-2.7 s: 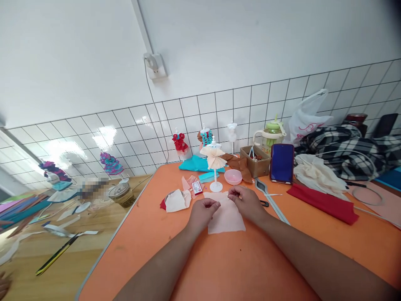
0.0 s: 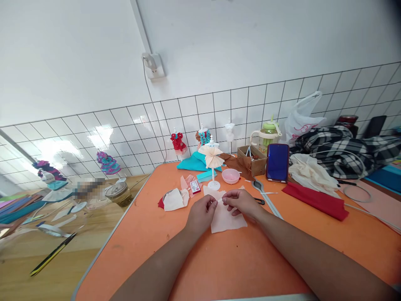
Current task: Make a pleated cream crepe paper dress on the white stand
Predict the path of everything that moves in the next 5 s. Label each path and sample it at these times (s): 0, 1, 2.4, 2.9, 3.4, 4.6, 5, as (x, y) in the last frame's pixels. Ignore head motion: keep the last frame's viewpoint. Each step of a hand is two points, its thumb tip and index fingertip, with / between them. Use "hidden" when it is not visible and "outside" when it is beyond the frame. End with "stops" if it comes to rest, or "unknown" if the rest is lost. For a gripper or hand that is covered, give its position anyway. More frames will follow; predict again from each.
cream crepe paper sheet: (226, 216) (234, 218) (232, 221) (239, 224) stops
thin cream paper strip: (220, 200) (229, 188) (231, 188) (222, 200) (219, 200) (220, 202) (221, 203)
left hand: (215, 203)/(216, 207) (229, 221)/(230, 219) (226, 209)/(224, 206) (221, 204)/(225, 205) (217, 203)/(221, 204) (219, 206)/(223, 209) (220, 207)/(223, 209)
right hand: (223, 200)/(223, 199) (233, 188)/(234, 190) (239, 182)/(241, 183) (225, 200)/(225, 201) (224, 201)/(219, 201) (225, 203)/(222, 205) (225, 205)/(222, 207)

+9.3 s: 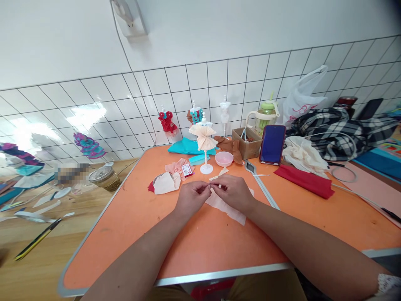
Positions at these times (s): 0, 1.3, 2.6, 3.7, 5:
left hand: (208, 188)/(212, 191) (208, 194)/(206, 200) (208, 189)/(210, 191) (196, 178)/(194, 180) (212, 197)/(213, 173)
right hand: (215, 186)/(210, 187) (212, 190)/(210, 190) (216, 181)/(217, 183) (215, 174)/(211, 172) (216, 188)/(215, 191)

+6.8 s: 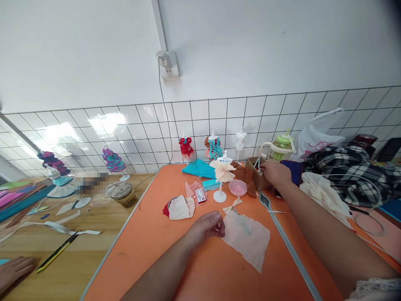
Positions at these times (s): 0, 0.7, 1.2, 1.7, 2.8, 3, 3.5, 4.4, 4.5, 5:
cream crepe paper sheet: (246, 237) (246, 237) (246, 237) (236, 225) (229, 224) (232, 238) (219, 222) (218, 217) stops
thin cream paper strip: (223, 220) (228, 222) (249, 215) (281, 219) (277, 219) (273, 216) hidden hidden hidden hidden
left hand: (220, 218)/(219, 226) (225, 235)/(222, 235) (228, 230)/(223, 233) (281, 263)/(273, 238) (266, 257)/(261, 229) (240, 271)/(231, 239) (227, 253)/(219, 226) (220, 241)/(218, 244) (219, 240)/(218, 245) (215, 240)/(219, 244)
right hand: (264, 168)/(262, 168) (229, 222)/(226, 224) (253, 213)/(251, 217) (287, 220)/(283, 221) (286, 222)/(277, 214) (276, 219)/(269, 214) (236, 215)/(231, 208) (231, 238)/(229, 240) (231, 239)/(229, 242) (231, 235)/(231, 240)

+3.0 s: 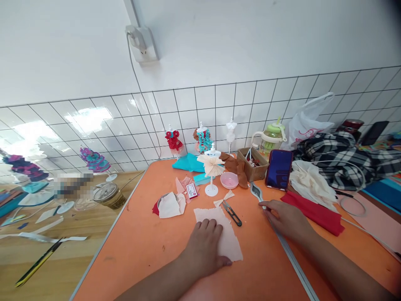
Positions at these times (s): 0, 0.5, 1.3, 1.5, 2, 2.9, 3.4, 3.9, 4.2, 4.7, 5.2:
cream crepe paper sheet: (222, 234) (207, 219) (207, 214) (207, 214) (209, 213) (211, 215) (210, 217) (211, 220) (211, 222) (213, 225) (214, 227)
left hand: (231, 265)/(222, 233) (218, 248)/(210, 221) (211, 236)/(209, 239) (210, 235)/(210, 240) (207, 235)/(210, 239) (208, 233)/(211, 235) (207, 232)/(211, 235) (208, 233)/(209, 238) (207, 233)/(210, 239) (209, 231)/(212, 232) (209, 230)/(214, 231)
right hand: (266, 210)/(260, 205) (227, 209)/(222, 202) (222, 232)/(220, 234) (222, 234)/(221, 236) (222, 229)/(223, 234) (224, 228)/(222, 230) (223, 228)/(225, 233) (224, 228)/(225, 233) (223, 228)/(225, 233) (223, 227)/(224, 230) (222, 226)/(221, 227)

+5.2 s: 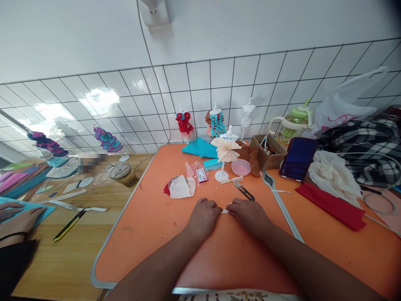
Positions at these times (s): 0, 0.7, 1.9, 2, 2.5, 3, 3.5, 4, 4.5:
cream crepe paper sheet: (225, 211) (225, 212) (229, 206) (230, 206) (226, 208) (230, 205) (224, 199) (219, 177) (227, 187)
thin cream paper strip: hidden hidden hidden hidden hidden (276, 195) (276, 194) (227, 182) (218, 194)
left hand: (217, 212)/(222, 214) (226, 212)/(224, 213) (217, 204)/(221, 207) (218, 206)/(223, 208) (223, 209)/(227, 214) (219, 209)/(223, 217) (214, 204)/(217, 211) (214, 183)/(217, 187) (219, 193)/(223, 197)
right hand: (231, 211)/(230, 211) (231, 209)/(228, 211) (241, 194)/(236, 182) (230, 212)/(227, 188) (229, 207)/(228, 212) (268, 196)/(264, 194) (279, 196)/(278, 201) (233, 184)/(224, 190) (221, 197)/(222, 198)

